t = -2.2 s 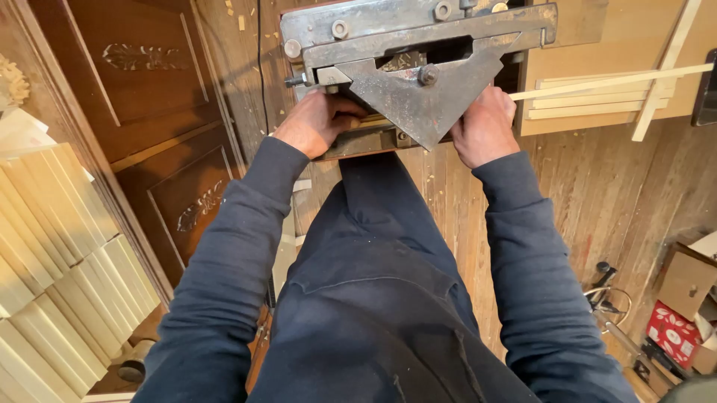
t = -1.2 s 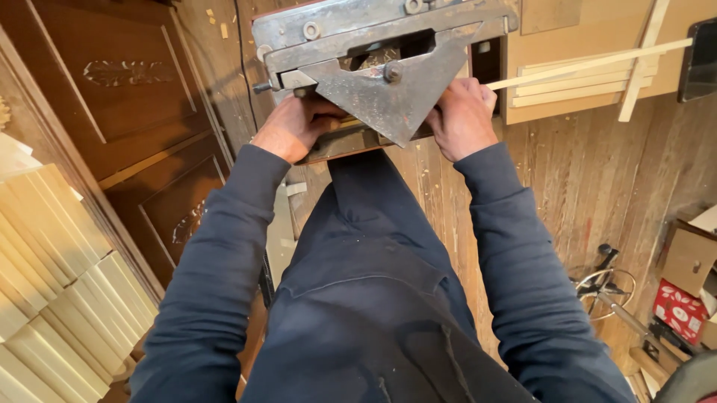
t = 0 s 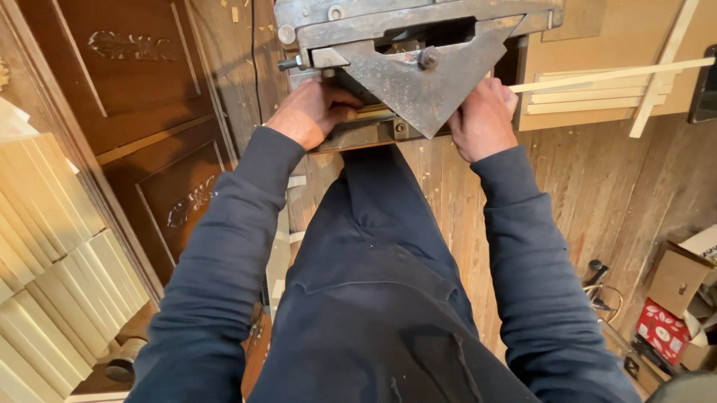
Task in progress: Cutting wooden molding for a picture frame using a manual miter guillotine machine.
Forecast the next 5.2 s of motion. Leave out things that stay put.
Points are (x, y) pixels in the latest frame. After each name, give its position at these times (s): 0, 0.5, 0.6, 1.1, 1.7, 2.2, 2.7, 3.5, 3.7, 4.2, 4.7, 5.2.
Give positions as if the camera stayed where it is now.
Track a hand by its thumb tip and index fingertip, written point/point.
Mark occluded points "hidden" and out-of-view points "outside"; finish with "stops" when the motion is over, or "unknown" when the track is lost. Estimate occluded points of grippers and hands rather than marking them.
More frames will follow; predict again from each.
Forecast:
long wooden molding strip: (571, 81) (557, 91) (556, 93) (560, 90) (556, 91) (545, 104) (549, 87) (542, 66) stops
short mitered molding piece: (375, 111) (371, 114) (370, 116) (372, 116) (368, 115) (367, 116) (366, 112) (371, 111) (371, 112) (370, 112) (366, 112) (357, 115)
right hand: (450, 108)/(447, 90) (446, 108)/(446, 91) (449, 110)/(446, 90) (448, 117)/(439, 92) (451, 116)/(442, 91) (440, 112)/(438, 92) (462, 100)/(452, 79) (456, 109)/(455, 94) (393, 133)/(403, 135) (387, 121)/(394, 132) (385, 124)/(392, 130) (358, 149)/(363, 100)

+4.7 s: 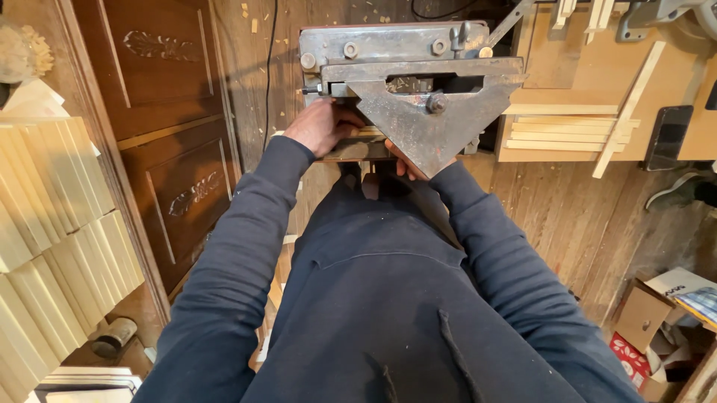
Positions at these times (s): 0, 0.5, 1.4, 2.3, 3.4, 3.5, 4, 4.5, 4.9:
long wooden molding strip: (524, 109) (524, 109) (515, 114) (466, 124) (512, 116) (517, 110) (516, 104) stops
short mitered molding piece: (370, 131) (361, 132) (385, 130) (332, 136) (367, 132) (370, 129) (344, 131) stops
left hand: (354, 131)/(359, 124) (352, 131)/(358, 126) (354, 128)/(355, 118) (277, 146)/(265, 131) (334, 133)/(335, 126) (337, 132)/(338, 123) (331, 133)/(338, 124) (329, 131)/(339, 122) (310, 129)/(304, 122)
right hand: (385, 144)/(391, 149) (360, 163)/(369, 120) (351, 160)/(376, 121) (352, 164)/(363, 125) (353, 162)/(368, 119) (353, 165)/(366, 122) (347, 162)/(359, 112) (345, 162)/(358, 117) (346, 164)/(362, 118)

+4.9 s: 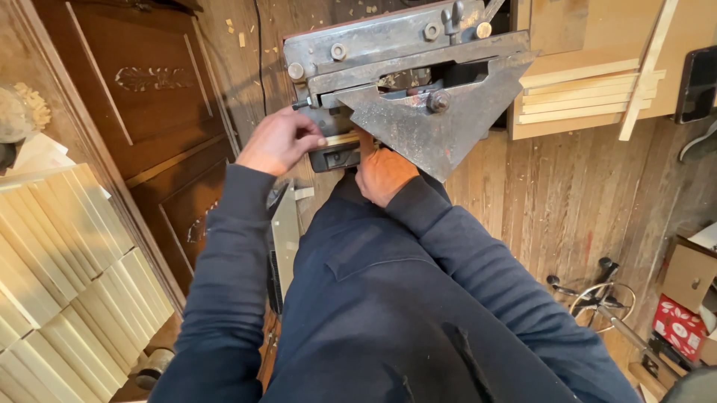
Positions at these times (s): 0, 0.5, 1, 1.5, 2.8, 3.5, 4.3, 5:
long wooden molding strip: (536, 81) (531, 78) (541, 75) (543, 75) (538, 83) (529, 78) (507, 80) (506, 80)
short mitered molding piece: (350, 138) (352, 138) (353, 140) (354, 139) (365, 133) (371, 129) (369, 130) (346, 135)
left hand: (320, 144)/(313, 137) (343, 141)/(344, 132) (345, 141)/(347, 129) (346, 140)/(346, 128) (342, 141)/(342, 128) (337, 136)/(339, 123) (336, 133)/(337, 120) (295, 142)/(293, 136)
right hand: (361, 172)/(370, 123) (358, 166)/(366, 126) (373, 151)/(373, 139) (375, 152)/(377, 139) (342, 166)/(366, 132) (342, 147)/(359, 133) (343, 146)/(359, 124) (335, 154)/(363, 126)

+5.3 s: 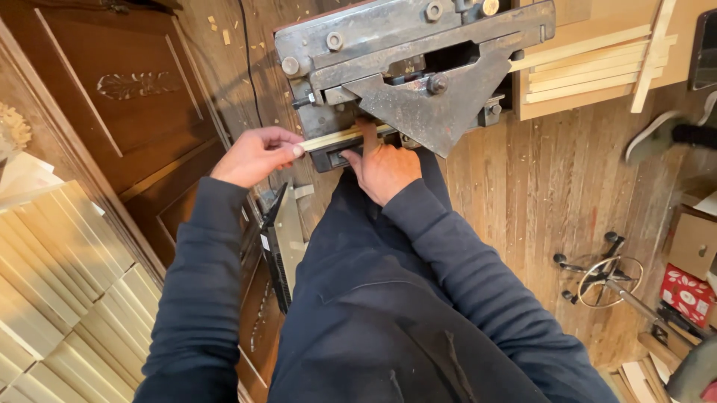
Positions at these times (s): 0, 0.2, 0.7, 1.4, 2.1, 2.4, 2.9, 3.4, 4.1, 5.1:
long wooden molding strip: (523, 63) (521, 63) (522, 61) (518, 61) (512, 61) (513, 61) (523, 54) (557, 61) (540, 65) (540, 65)
short mitered molding piece: (351, 134) (346, 136) (352, 132) (349, 133) (349, 131) (350, 131) (345, 130) (338, 137) (293, 223) (341, 251)
left hand: (300, 151)/(302, 147) (292, 153)/(296, 152) (302, 147)/(301, 151) (301, 146)/(301, 154) (302, 143)/(295, 146) (302, 142)/(297, 146) (301, 144)/(295, 148) (283, 150)/(281, 155) (278, 252)/(299, 247) (305, 278)/(263, 273)
right hand: (347, 154)/(373, 119) (347, 154)/(370, 117) (346, 154)/(369, 118) (346, 153)/(370, 114) (346, 155)/(370, 114) (347, 154)/(370, 113) (342, 149)/(372, 137) (343, 157)/(368, 122) (362, 154)/(367, 145) (349, 284)/(317, 208)

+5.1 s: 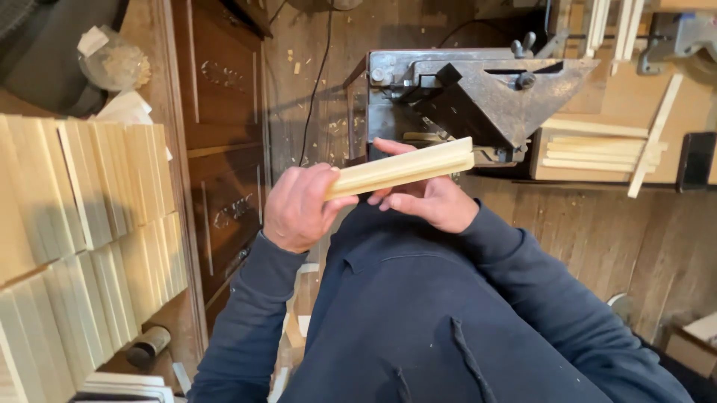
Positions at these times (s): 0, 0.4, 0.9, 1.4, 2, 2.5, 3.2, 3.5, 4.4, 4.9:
long wooden molding strip: (560, 125) (560, 125) (560, 125) (560, 125) (575, 108) (616, 114) (630, 122) (636, 122) (591, 144) (580, 142)
short mitered molding piece: (394, 175) (460, 206) (490, 212) (541, 216) (583, 136) (571, 134) (564, 130) (561, 125) (554, 128) (550, 130)
short mitered molding piece: (406, 159) (488, 188) (670, 68) outside outside stops
left hand: (356, 195)/(332, 169) (407, 217)/(418, 191) (473, 206)/(486, 183) (537, 201)/(505, 198) (547, 129)/(553, 102) (539, 128)/(533, 125) (536, 134)/(527, 131) (526, 128)/(523, 125) (532, 127)/(522, 123) (497, 139)/(492, 133)
right hand: (395, 202)/(379, 144) (431, 217)/(423, 195) (630, 87)/(627, 91) (618, 17)/(637, 11) (567, 122)/(574, 92) (572, 120)/(565, 112) (551, 125)/(548, 126) (542, 126)/(542, 132) (537, 127)/(532, 140) (538, 125)/(544, 140)

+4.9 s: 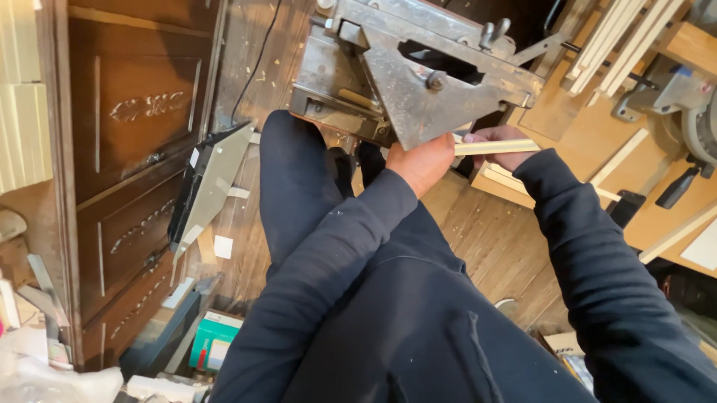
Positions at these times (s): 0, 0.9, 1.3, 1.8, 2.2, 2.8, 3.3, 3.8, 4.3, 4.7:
long wooden molding strip: (504, 171) (501, 170) (500, 170) (504, 169) (507, 173) (508, 170) (506, 170) (505, 169) (505, 168) (568, 187)
left hand: (422, 136)/(420, 128) (438, 142)/(436, 140) (439, 145)/(437, 136) (440, 144)/(435, 139) (440, 145)/(434, 144) (439, 144)/(436, 136) (437, 142)/(435, 134) (438, 143)/(434, 137) (436, 138)/(433, 131) (434, 139)/(434, 125)
right hand: (468, 138)/(470, 156) (468, 134)/(464, 150) (469, 135)/(464, 151) (464, 138)/(462, 151) (464, 137)/(462, 149) (467, 138)/(461, 147) (462, 135)/(463, 150) (464, 135)/(461, 147) (471, 139)/(460, 143) (578, 183)/(564, 204)

